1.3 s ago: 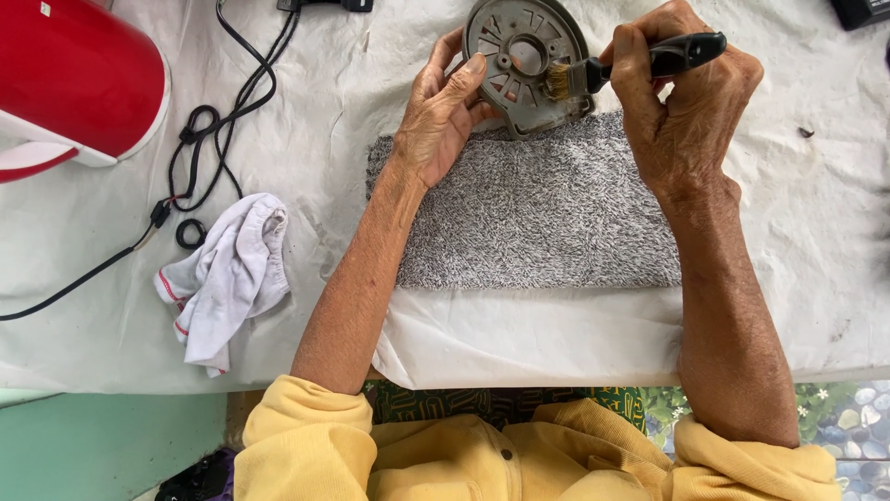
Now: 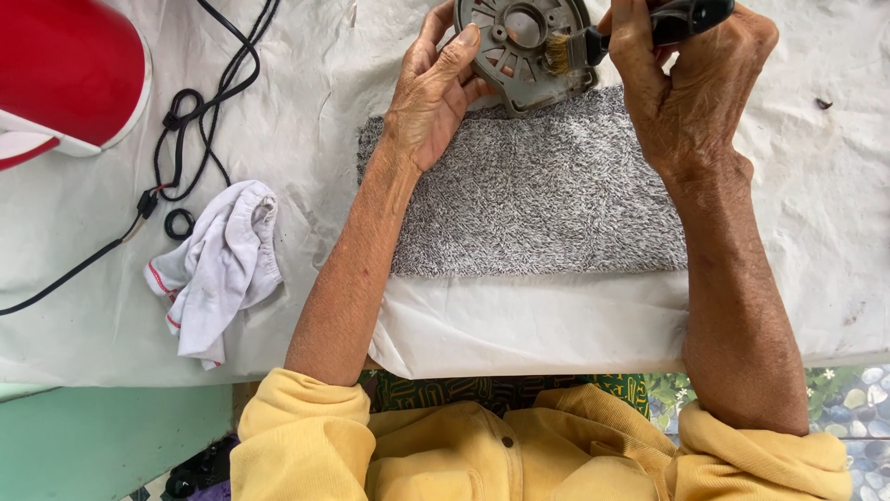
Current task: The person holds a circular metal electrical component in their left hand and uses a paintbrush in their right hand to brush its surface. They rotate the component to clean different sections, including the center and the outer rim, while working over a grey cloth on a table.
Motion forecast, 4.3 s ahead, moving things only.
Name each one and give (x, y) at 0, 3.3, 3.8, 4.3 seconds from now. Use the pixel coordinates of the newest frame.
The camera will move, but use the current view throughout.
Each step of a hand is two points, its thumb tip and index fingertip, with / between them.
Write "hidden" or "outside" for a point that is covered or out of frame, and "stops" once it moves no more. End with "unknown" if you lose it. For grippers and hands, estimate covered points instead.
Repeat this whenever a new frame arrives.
round slotted metal motor cover: (523, 31) (523, 75) (520, 74) (529, 41)
left hand: (470, 36)/outside (474, 44)/(481, 34) (474, 44)/(481, 29) (475, 37)/(477, 2)

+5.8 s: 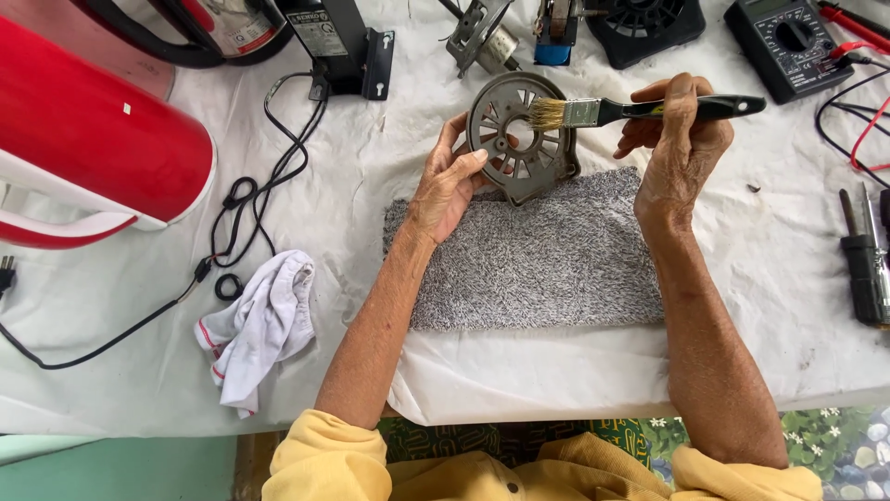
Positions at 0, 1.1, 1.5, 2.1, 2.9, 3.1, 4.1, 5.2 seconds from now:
black-handled paintbrush: (642, 110) (565, 127) (567, 123) (567, 125) (571, 130) (572, 131) (575, 130) (595, 116)
right hand: (681, 92)/(641, 106) (564, 126)/(560, 120) (559, 129)/(555, 121) (571, 117)/(561, 117) (572, 117)/(563, 119) (571, 118)/(564, 118) (577, 116)/(564, 117) (623, 93)/(601, 105)

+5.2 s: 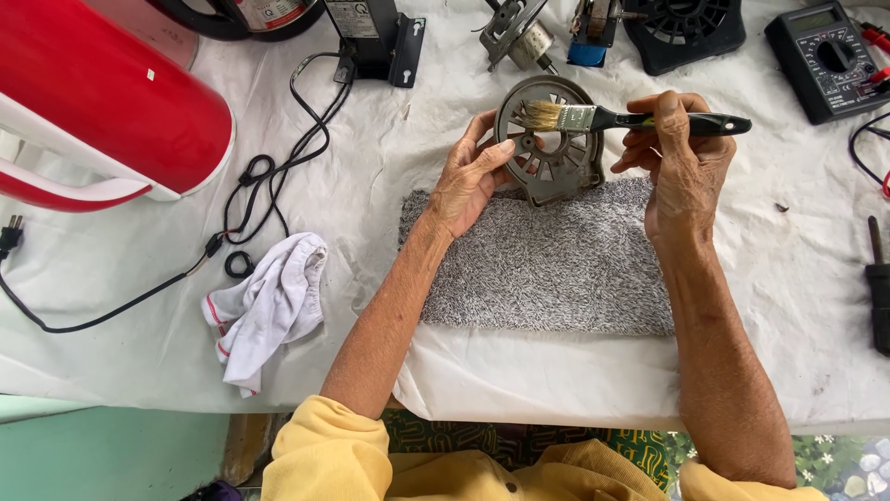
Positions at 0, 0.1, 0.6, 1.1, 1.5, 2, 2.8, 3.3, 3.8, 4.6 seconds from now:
round slotted metal motor cover: (549, 139) (549, 139) (549, 132) (537, 121) (533, 121) (529, 121) stops
black-handled paintbrush: (633, 121) (632, 121) (637, 112) (596, 121) (590, 113) (584, 123) (574, 125) stops
left hand: (511, 145)/(511, 114) (510, 145)/(511, 114) (504, 141)/(507, 112) (487, 135)/(487, 107) (478, 136)/(478, 113) stops
right hand: (666, 99)/(639, 110) (667, 99)/(639, 109) (686, 90)/(659, 101) (648, 104)/(627, 110) (673, 94)/(638, 96) (740, 88)/(702, 80) (755, 262)/(655, 176) unknown

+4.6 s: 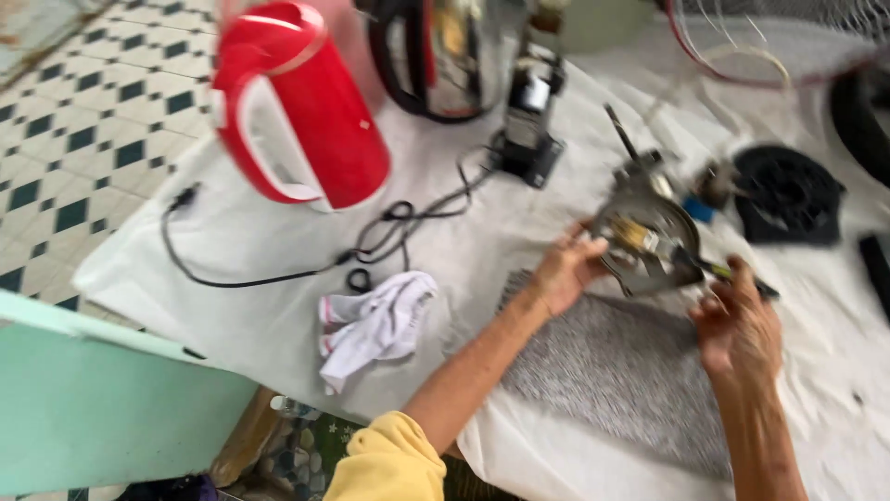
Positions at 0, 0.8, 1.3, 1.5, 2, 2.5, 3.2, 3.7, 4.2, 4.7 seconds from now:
round slotted metal motor cover: (648, 242) (645, 251) (651, 245) (659, 249) (654, 249) (658, 253) (666, 237) (661, 239) stops
black-handled paintbrush: (690, 259) (715, 267) (739, 263) (711, 263) (698, 271) (710, 272) (720, 270) (723, 287) (771, 288) (751, 296)
left hand: (606, 243)/(605, 220) (607, 248)/(607, 224) (611, 247)/(614, 222) (621, 254)/(622, 224) (613, 247)/(619, 223) (616, 248)/(625, 225) (621, 242)/(631, 212) (619, 244)/(628, 212) (620, 248)/(629, 216) (625, 253)/(633, 219)
right hand: (735, 262)/(730, 260) (765, 261)/(748, 265) (791, 269)/(776, 270) (755, 266)/(736, 262) (736, 275)/(715, 271) (762, 273)/(734, 271) (750, 263)/(736, 262) (727, 287)/(732, 276) (789, 274)/(779, 279) (754, 296)/(754, 292)

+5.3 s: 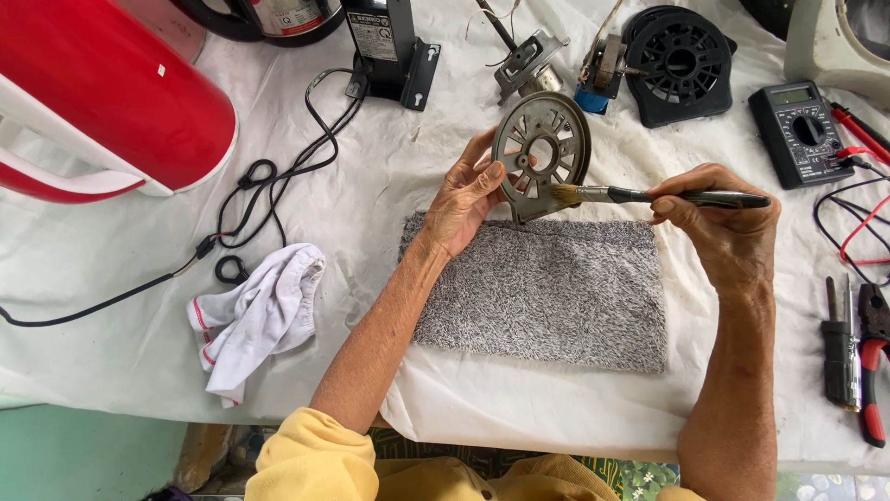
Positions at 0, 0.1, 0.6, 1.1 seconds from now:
black-handled paintbrush: (656, 196) (658, 199) (652, 206) (641, 211)
right hand: (652, 202)/(657, 194) (658, 203)/(660, 194) (650, 211)/(652, 209) (639, 210)/(640, 211)

